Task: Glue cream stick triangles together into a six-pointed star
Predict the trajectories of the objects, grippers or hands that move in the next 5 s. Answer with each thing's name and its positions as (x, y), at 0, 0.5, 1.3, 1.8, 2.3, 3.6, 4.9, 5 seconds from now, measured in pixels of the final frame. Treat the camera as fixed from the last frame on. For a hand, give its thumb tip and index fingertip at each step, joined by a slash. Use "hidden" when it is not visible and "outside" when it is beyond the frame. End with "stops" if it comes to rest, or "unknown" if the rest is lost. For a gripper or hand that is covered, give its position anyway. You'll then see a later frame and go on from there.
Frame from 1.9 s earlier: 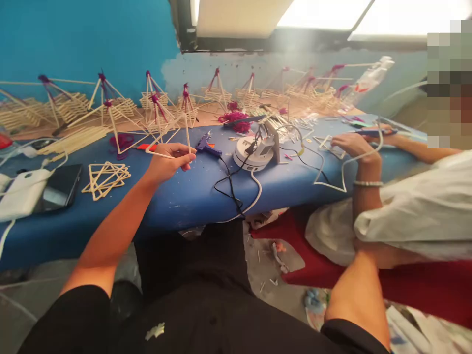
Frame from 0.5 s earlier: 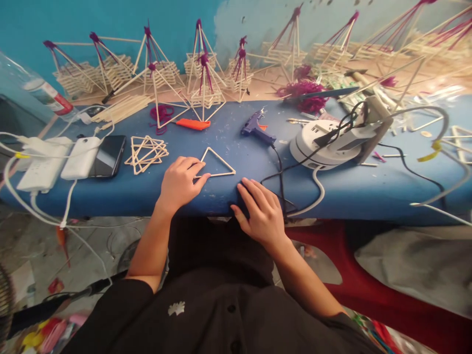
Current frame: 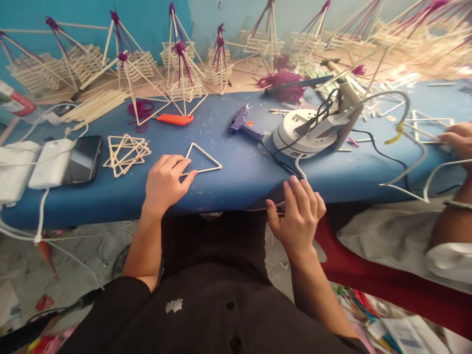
cream stick triangle: (198, 161) (199, 161) (198, 164) (210, 162) (199, 171) (141, 152) (148, 130) (147, 127)
bunch of cream stick triangles: (127, 153) (127, 153) (129, 153) (123, 158) (123, 158) (137, 150) (148, 118) (148, 114)
left hand: (194, 170)/(192, 163) (193, 170)/(189, 163) (140, 164)/(141, 155) (160, 173)/(162, 168) (175, 185)/(173, 186) (134, 173)/(117, 160) (146, 168)/(138, 158) (152, 171)/(145, 162)
right hand: (267, 201)/(284, 181) (261, 180)/(274, 167) (208, 170)/(205, 173) (227, 163)/(222, 167) (217, 183)/(221, 182) (152, 153)/(154, 155) (157, 132)/(165, 137) (158, 128)/(166, 133)

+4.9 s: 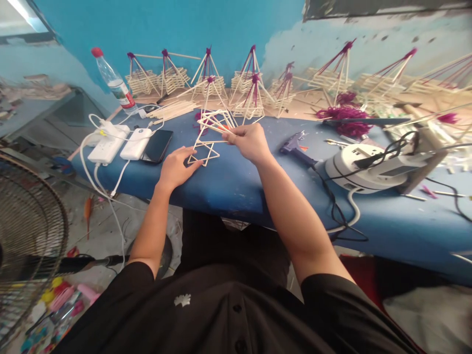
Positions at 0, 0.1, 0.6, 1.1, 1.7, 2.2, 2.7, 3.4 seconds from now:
cream stick triangle: (212, 132) (213, 129) (214, 133) (195, 150) stops
cream stick triangle: (203, 153) (203, 152) (248, 162) (257, 157) (258, 166) (258, 164) (257, 165) (255, 167)
cream stick triangle: (205, 151) (205, 150) (246, 160) (257, 156) (256, 166) stops
bunch of cream stick triangles: (217, 123) (218, 119) (217, 121) (190, 143) stops
left hand: (201, 161)/(197, 153) (205, 166)/(201, 157) (258, 182)/(253, 167) (258, 186)/(254, 168) (258, 188)/(248, 172) (240, 171)/(245, 169) stops
right hand: (223, 134)/(225, 140) (225, 132)/(227, 137) (221, 130)/(222, 136) (202, 143)/(206, 150) (272, 172)/(266, 164) (271, 181)/(266, 162) (272, 183)/(266, 165) (272, 181)/(267, 176)

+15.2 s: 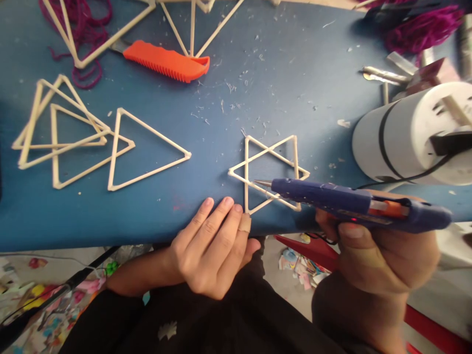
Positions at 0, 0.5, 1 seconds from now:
left hand: (255, 243)/(250, 217) (254, 255)/(235, 243) (252, 243)/(240, 244)

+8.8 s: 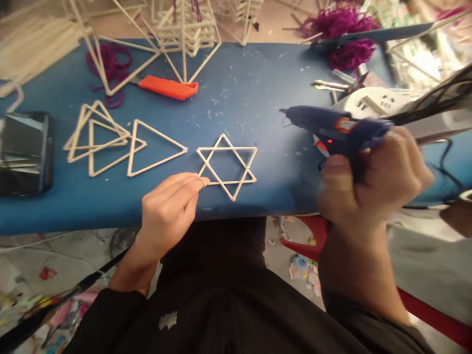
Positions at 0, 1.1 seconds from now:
cream stick triangle: (150, 149) (235, 178)
blue hot glue gun: (339, 131) (299, 138)
left hand: (193, 187)/(209, 188) (203, 212)/(231, 217)
right hand: (324, 158)/(338, 128) (258, 211)/(265, 211)

